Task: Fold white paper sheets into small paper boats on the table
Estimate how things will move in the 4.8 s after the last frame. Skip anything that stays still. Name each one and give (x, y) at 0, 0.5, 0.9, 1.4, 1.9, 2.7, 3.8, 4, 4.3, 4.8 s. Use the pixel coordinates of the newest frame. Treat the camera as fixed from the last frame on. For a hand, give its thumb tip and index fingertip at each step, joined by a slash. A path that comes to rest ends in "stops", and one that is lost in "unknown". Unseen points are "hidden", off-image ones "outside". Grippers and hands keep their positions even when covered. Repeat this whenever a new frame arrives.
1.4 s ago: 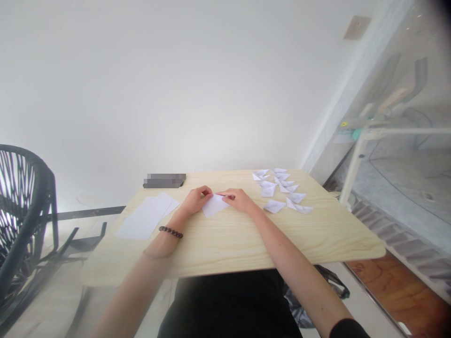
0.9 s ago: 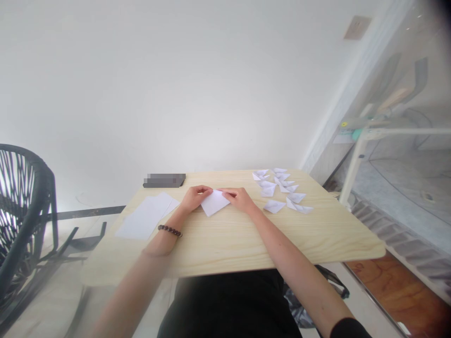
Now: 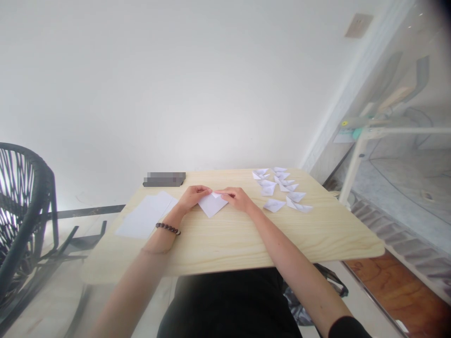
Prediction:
left hand: (212, 191)/(213, 193) (214, 193)/(214, 194) (214, 193)/(214, 195) (215, 192)/(214, 196) (214, 193)/(215, 196) (215, 193)/(215, 197) (217, 195)/(216, 200) (218, 196)/(218, 200) (215, 195)/(215, 199) (214, 195)/(213, 200)
right hand: (223, 196)/(216, 194) (222, 195)/(220, 200) (222, 196)/(219, 200) (221, 196)/(218, 199) (221, 196)/(218, 199) (221, 196)/(219, 199) (221, 197)/(219, 199) (221, 198)/(220, 201) (224, 199)/(223, 203) (226, 198)/(225, 204)

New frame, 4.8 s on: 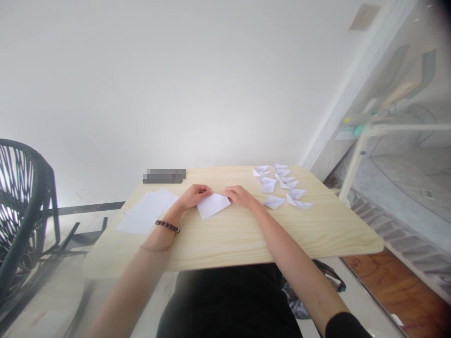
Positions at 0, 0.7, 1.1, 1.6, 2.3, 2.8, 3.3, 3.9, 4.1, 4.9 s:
right hand: (226, 194)/(225, 201) (223, 194)/(224, 200) (223, 195)/(224, 201) (223, 195)/(223, 201) (223, 196)/(224, 201) (222, 196)/(221, 200) (223, 196)/(222, 200) (229, 195)/(230, 200) (229, 193)/(231, 199) (226, 190)/(225, 191)

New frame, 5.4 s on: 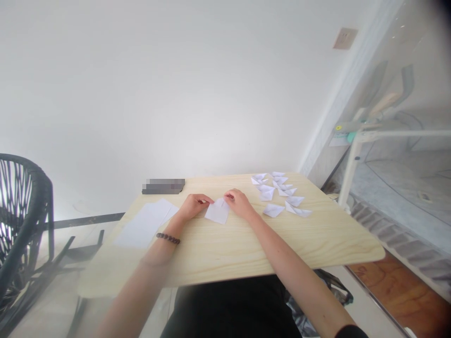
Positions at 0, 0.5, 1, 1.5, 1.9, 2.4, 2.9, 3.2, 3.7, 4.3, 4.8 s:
partly folded white paper: (218, 211) (218, 201) (218, 195) stops
left hand: (210, 203)/(214, 203) (208, 200)/(211, 200) (212, 203)/(215, 201) (216, 202)/(217, 201) (217, 203)/(219, 202) (220, 205)/(219, 205) (219, 203)/(217, 203) (218, 205)/(221, 202) stops
right hand: (226, 198)/(224, 197) (217, 211)/(216, 205) (224, 199)/(223, 201) (221, 203)/(220, 202) (226, 197)/(226, 200) (225, 197)/(229, 199) (226, 198)/(229, 199) (225, 198)/(229, 199) (225, 198)/(230, 199) (226, 199)/(230, 199) (224, 202)/(230, 195)

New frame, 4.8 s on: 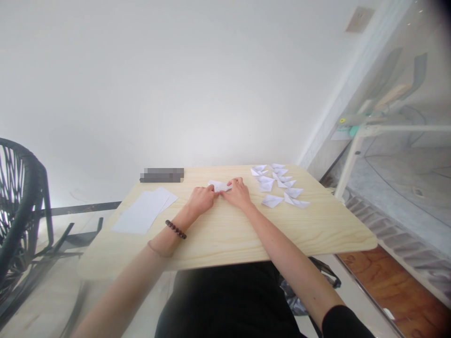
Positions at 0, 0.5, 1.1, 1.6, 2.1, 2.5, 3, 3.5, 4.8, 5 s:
right hand: (222, 192)/(228, 186) (232, 190)/(229, 184) (226, 191)/(224, 188) (223, 189)/(221, 187) (223, 188)/(220, 187) (224, 188)/(220, 187) (228, 190)/(221, 192) (222, 193)/(222, 191) (222, 192)/(223, 189) (226, 190)/(225, 188)

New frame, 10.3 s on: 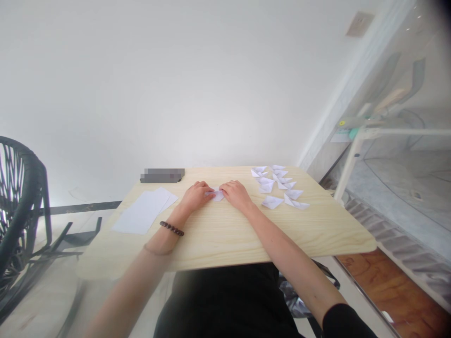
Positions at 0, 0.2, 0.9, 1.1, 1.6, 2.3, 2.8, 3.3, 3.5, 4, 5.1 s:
left hand: (214, 195)/(215, 192) (214, 195)/(215, 193) (212, 195)/(211, 196) (211, 193)/(208, 197) (209, 193)/(207, 192) (210, 192)/(208, 186) (213, 190)/(211, 186) (215, 191)/(212, 182) (215, 191)/(210, 179) (211, 191)/(212, 180) (210, 187)/(212, 188)
right hand: (223, 191)/(220, 192) (222, 191)/(220, 192) (225, 192)/(226, 196) (225, 192)/(226, 195) (226, 191)/(226, 195) (222, 195)/(220, 186) (223, 190)/(226, 174) (219, 192)/(220, 182) stops

